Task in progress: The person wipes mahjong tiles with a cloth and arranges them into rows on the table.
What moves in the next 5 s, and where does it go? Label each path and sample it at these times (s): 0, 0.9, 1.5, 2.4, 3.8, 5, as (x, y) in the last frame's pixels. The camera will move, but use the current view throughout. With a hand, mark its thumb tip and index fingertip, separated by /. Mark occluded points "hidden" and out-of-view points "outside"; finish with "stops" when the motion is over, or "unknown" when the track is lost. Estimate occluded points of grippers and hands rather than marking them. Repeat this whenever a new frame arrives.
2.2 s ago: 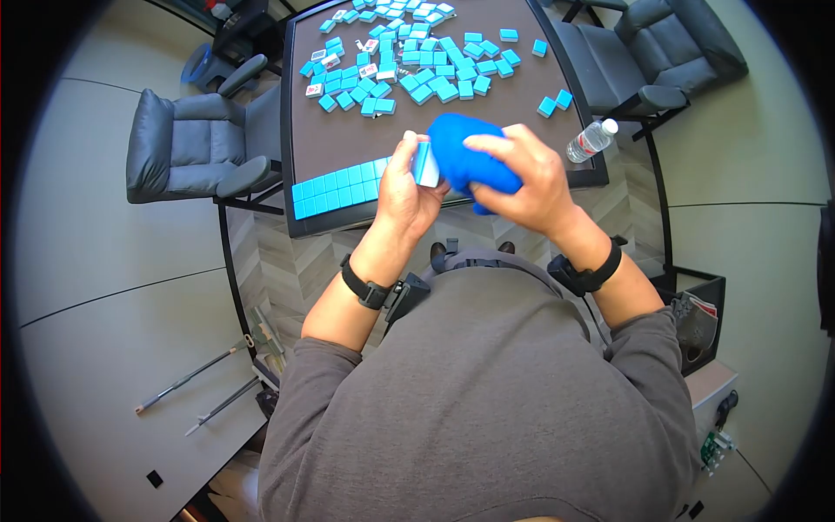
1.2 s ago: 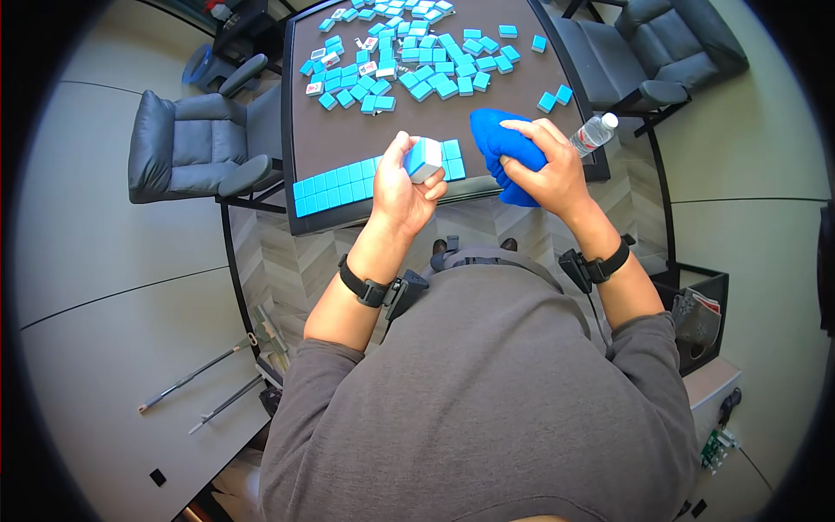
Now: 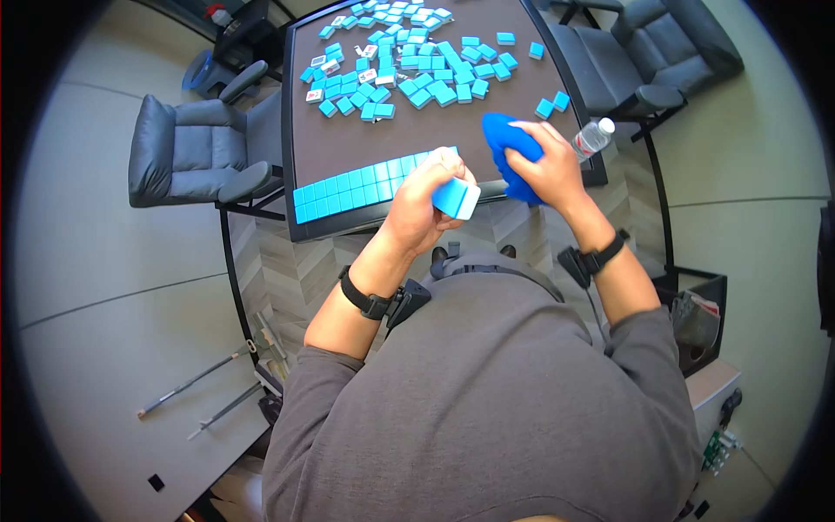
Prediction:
blue cloth: (514, 154) (528, 175) (517, 169) (449, 176) (530, 172) (446, 189)
blue and white mahjong tile with dots: (457, 198) (439, 245) (403, 198) hidden (479, 137) hidden
left hand: (453, 157)/(460, 174) (427, 151)/(452, 137) (415, 154)/(425, 150) (412, 150)/(430, 141) (421, 140)/(442, 129) (425, 157)/(447, 154)
right hand: (515, 151)/(516, 126) (528, 169)/(531, 141) (516, 169)/(519, 138) (465, 198)/(452, 161) (531, 169)/(532, 141) (460, 205)/(451, 173)

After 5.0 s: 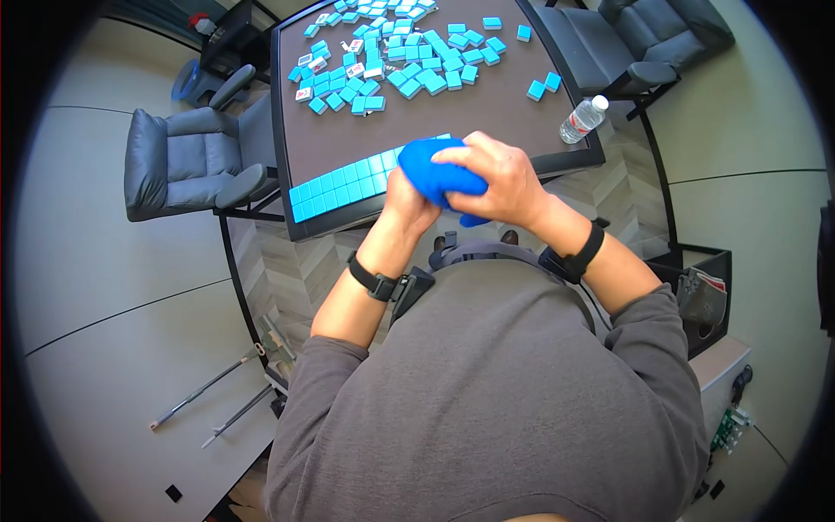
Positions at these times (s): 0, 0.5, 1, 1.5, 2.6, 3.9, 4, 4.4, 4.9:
blue cloth: (438, 174) (547, 191) (573, 210) (536, 216) (537, 221) (366, 288) (365, 307) (357, 299) (353, 300)
blue and white mahjong tile with dots: hidden (349, 195) (302, 205) (287, 168) (294, 178) stops
left hand: (416, 144)/(438, 140) (336, 180)/(348, 172) (307, 203)/(302, 197) (293, 166)/(289, 160) (313, 195)/(298, 179) (366, 276)/(357, 274) (365, 293)/(357, 293) (353, 291)/(349, 290) (351, 288)/(348, 289)
right hand: (454, 189)/(442, 156) (542, 177)/(545, 160) (570, 195)/(573, 180) (539, 203)/(552, 192) (539, 210)/(550, 194) unknown

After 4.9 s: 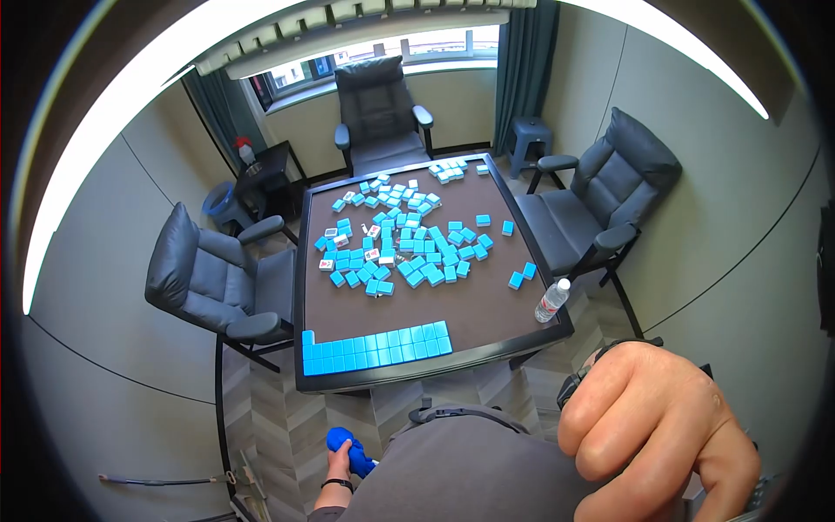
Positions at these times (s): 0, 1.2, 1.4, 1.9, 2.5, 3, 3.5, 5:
blue cloth: (348, 450) (352, 445) (353, 447) (353, 448) (354, 446) (355, 451) (346, 393) (430, 328)
left hand: (349, 439)/(344, 441) (355, 437)/(347, 435) (354, 436)/(347, 433) (353, 436)/(347, 437) (353, 436)/(345, 437) (354, 441)/(348, 444) (331, 385)/(339, 381) (398, 338)/(401, 337)

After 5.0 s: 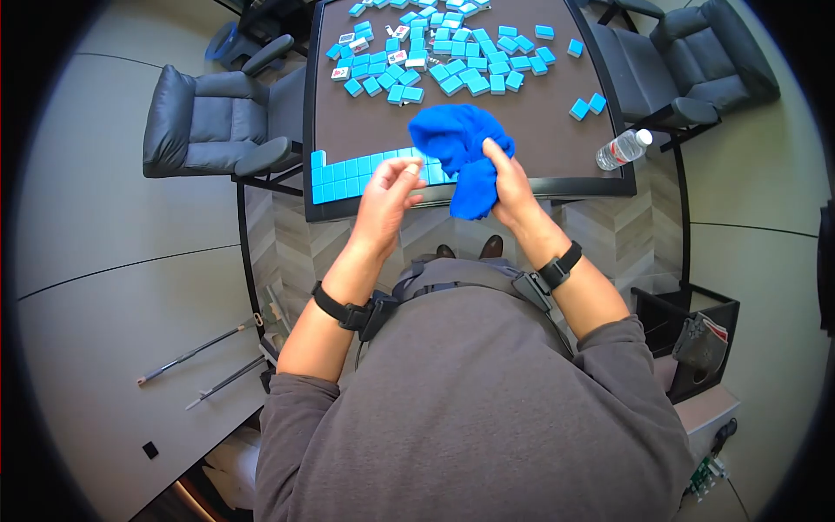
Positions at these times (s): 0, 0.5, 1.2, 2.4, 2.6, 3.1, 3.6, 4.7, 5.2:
blue cloth: (463, 151) (491, 193) hidden (400, 171) (377, 181) (354, 176) (451, 174) (387, 180) (471, 168)
blue and white mahjong tile with red and black characters: (412, 95) (412, 95) (420, 93) hidden hidden hidden (367, 183) hidden (380, 190)
left hand: (413, 165)/(419, 163) (470, 152)/(477, 157) (415, 100)/(414, 79) (396, 173)/(405, 161) (375, 177)/(391, 178) (335, 159)/(355, 162) (350, 162)/(376, 155) (365, 156)/(388, 157) (354, 159)/(382, 163)
right hand: (489, 138)/(470, 131) (503, 172)/(485, 170) unknown

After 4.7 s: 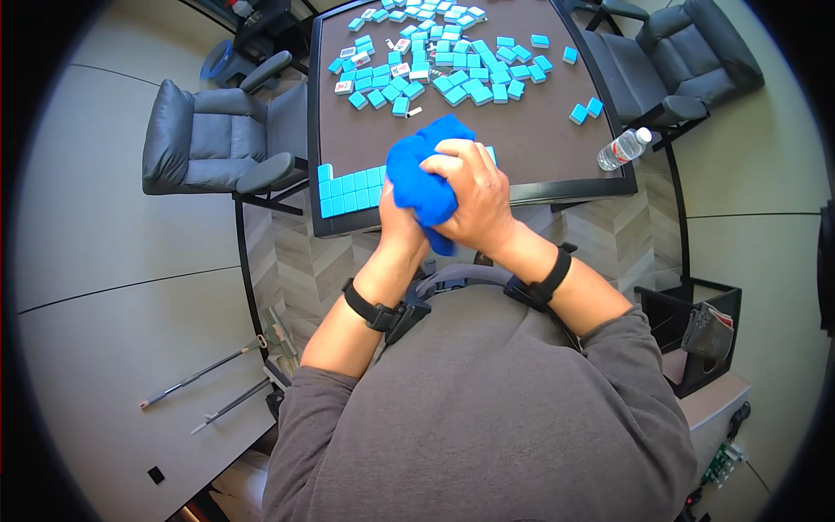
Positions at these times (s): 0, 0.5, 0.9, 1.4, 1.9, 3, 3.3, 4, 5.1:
blue cloth: (425, 176) (497, 168) (466, 181) (494, 174) (491, 175) (505, 159) (462, 192) (516, 164) (459, 181)
blue and white mahjong tile with red and black characters: hidden (414, 188) (415, 203) (437, 225) (470, 267) (462, 208) (460, 202) (454, 189) (444, 201)
left hand: (393, 158)/(415, 159) (384, 160)/(410, 165) (393, 180)/(415, 184) (413, 191)/(434, 201) (457, 224)/(468, 215) (446, 174)/(461, 193) (429, 161)/(448, 168) (435, 171)/(463, 169) (414, 172)/(438, 166)
right hand: (416, 199)/(434, 158) (506, 141)/(502, 134) (462, 172)/(471, 154) (486, 159)/(498, 150) (477, 161)/(494, 147) (492, 151)/(511, 139) (455, 201)/(479, 163) (522, 139)/(522, 136) (447, 175)/(464, 150)

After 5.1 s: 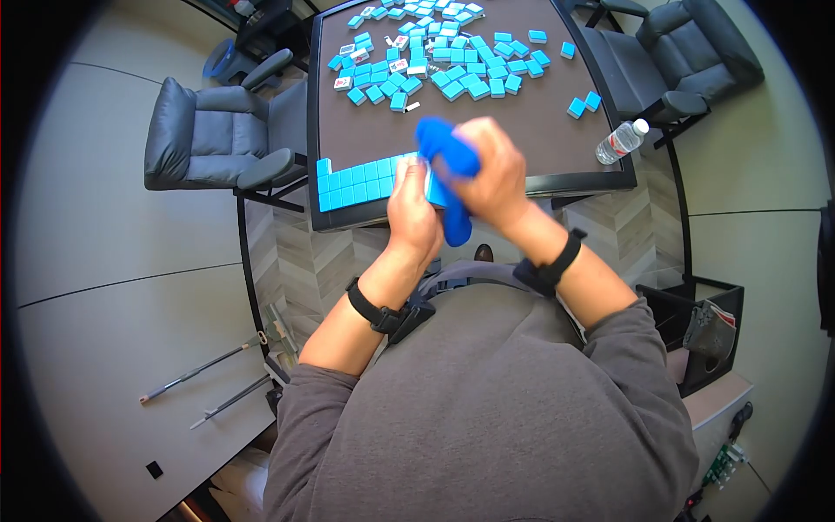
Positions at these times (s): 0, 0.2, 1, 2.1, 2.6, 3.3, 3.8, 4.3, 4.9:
blue cloth: (447, 166) (489, 133) (508, 141) (484, 128) (475, 138) (472, 152) (462, 144) (546, 185) (550, 208)
blue and white mahjong tile with red and black characters: (434, 188) (429, 174) (420, 169) (452, 192) (465, 211) (443, 194) (456, 187) (327, 193) (326, 153)
left hand: (405, 159)/(429, 153) (394, 150)/(416, 148) (398, 139)/(426, 145) (419, 152)/(449, 165) (445, 166)/(466, 185) (414, 156)/(442, 169) (433, 154)/(456, 165) (317, 179)/(322, 177) (333, 150)/(326, 142)
right hand: (436, 160)/(452, 135) (479, 112)/(492, 105) (506, 119)/(518, 115) (474, 120)/(494, 104) (466, 140)/(483, 121) (461, 140)/(478, 127) (455, 137)/(467, 120) (558, 161)/(558, 157) (571, 191)/(577, 185)

